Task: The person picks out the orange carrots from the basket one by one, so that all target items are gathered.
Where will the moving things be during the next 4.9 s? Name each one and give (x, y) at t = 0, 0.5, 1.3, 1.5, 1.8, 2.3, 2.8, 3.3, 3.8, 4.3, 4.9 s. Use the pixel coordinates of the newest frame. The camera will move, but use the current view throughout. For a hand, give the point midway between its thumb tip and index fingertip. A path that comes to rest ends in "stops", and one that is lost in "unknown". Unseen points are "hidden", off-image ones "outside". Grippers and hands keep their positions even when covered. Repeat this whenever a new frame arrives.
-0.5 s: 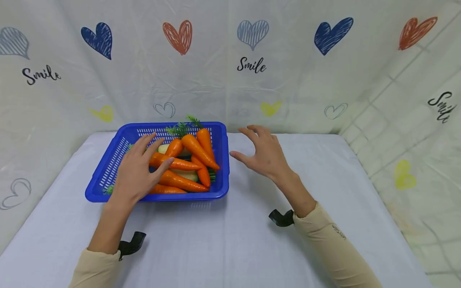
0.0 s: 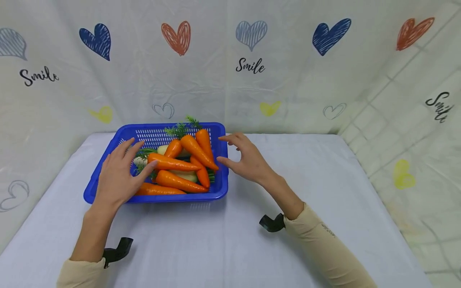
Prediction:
orange carrot: (197, 152) (197, 152) (197, 152) (197, 152) (197, 152) (197, 154) (198, 153) (203, 147) (210, 141) (225, 135) (236, 137)
left hand: (154, 152) (138, 155) (129, 162) (127, 164) (125, 165) (118, 167) (113, 173) stops
right hand: (224, 150) (214, 157) (208, 164) (206, 165) (204, 162) (201, 161) (201, 155) (205, 147) (214, 139) (229, 134) (241, 135)

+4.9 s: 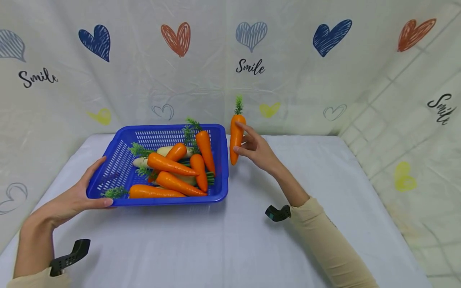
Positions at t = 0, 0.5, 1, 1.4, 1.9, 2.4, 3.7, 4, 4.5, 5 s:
orange carrot: (236, 138) (241, 146) (239, 152) (242, 154) (242, 156) stops
right hand: (241, 136) (244, 142) (244, 148) (245, 151) (242, 154) (242, 156) (245, 143) (239, 142) (229, 143) (218, 149)

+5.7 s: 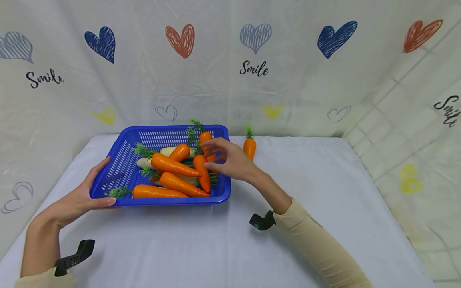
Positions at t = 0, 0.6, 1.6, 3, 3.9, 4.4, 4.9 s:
orange carrot: (174, 166) (174, 166) (174, 166) (176, 168) (183, 158) (187, 153) (197, 147)
right hand: (208, 157) (200, 161) (194, 163) (185, 168) (187, 159) (189, 154) (201, 146)

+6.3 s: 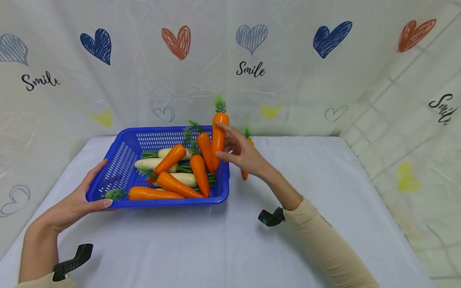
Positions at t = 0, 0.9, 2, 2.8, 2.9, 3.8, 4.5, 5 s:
orange carrot: (219, 140) (237, 142) (255, 148) (261, 153) (262, 153) (259, 160) stops
right hand: (222, 140) (241, 142) (260, 148) (265, 153) (266, 153) (263, 159) stops

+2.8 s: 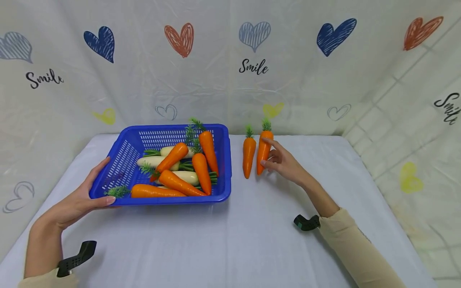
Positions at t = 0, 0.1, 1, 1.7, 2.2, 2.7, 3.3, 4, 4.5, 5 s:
right hand: (268, 151) (268, 152) (265, 158) (265, 157) (266, 155) (265, 152) (254, 145) (238, 136) (229, 137) (222, 139)

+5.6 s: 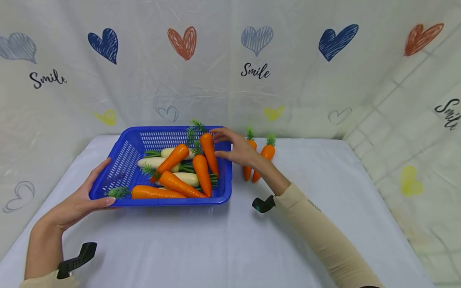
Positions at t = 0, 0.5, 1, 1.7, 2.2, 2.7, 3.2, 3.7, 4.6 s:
orange carrot: (210, 153) (210, 153) (210, 153) (209, 153) (210, 153) (209, 149) (217, 138) (223, 133) (245, 131)
right hand: (218, 143) (215, 142) (213, 140) (209, 141) (208, 143) (209, 134) (221, 122) (230, 117) (256, 114)

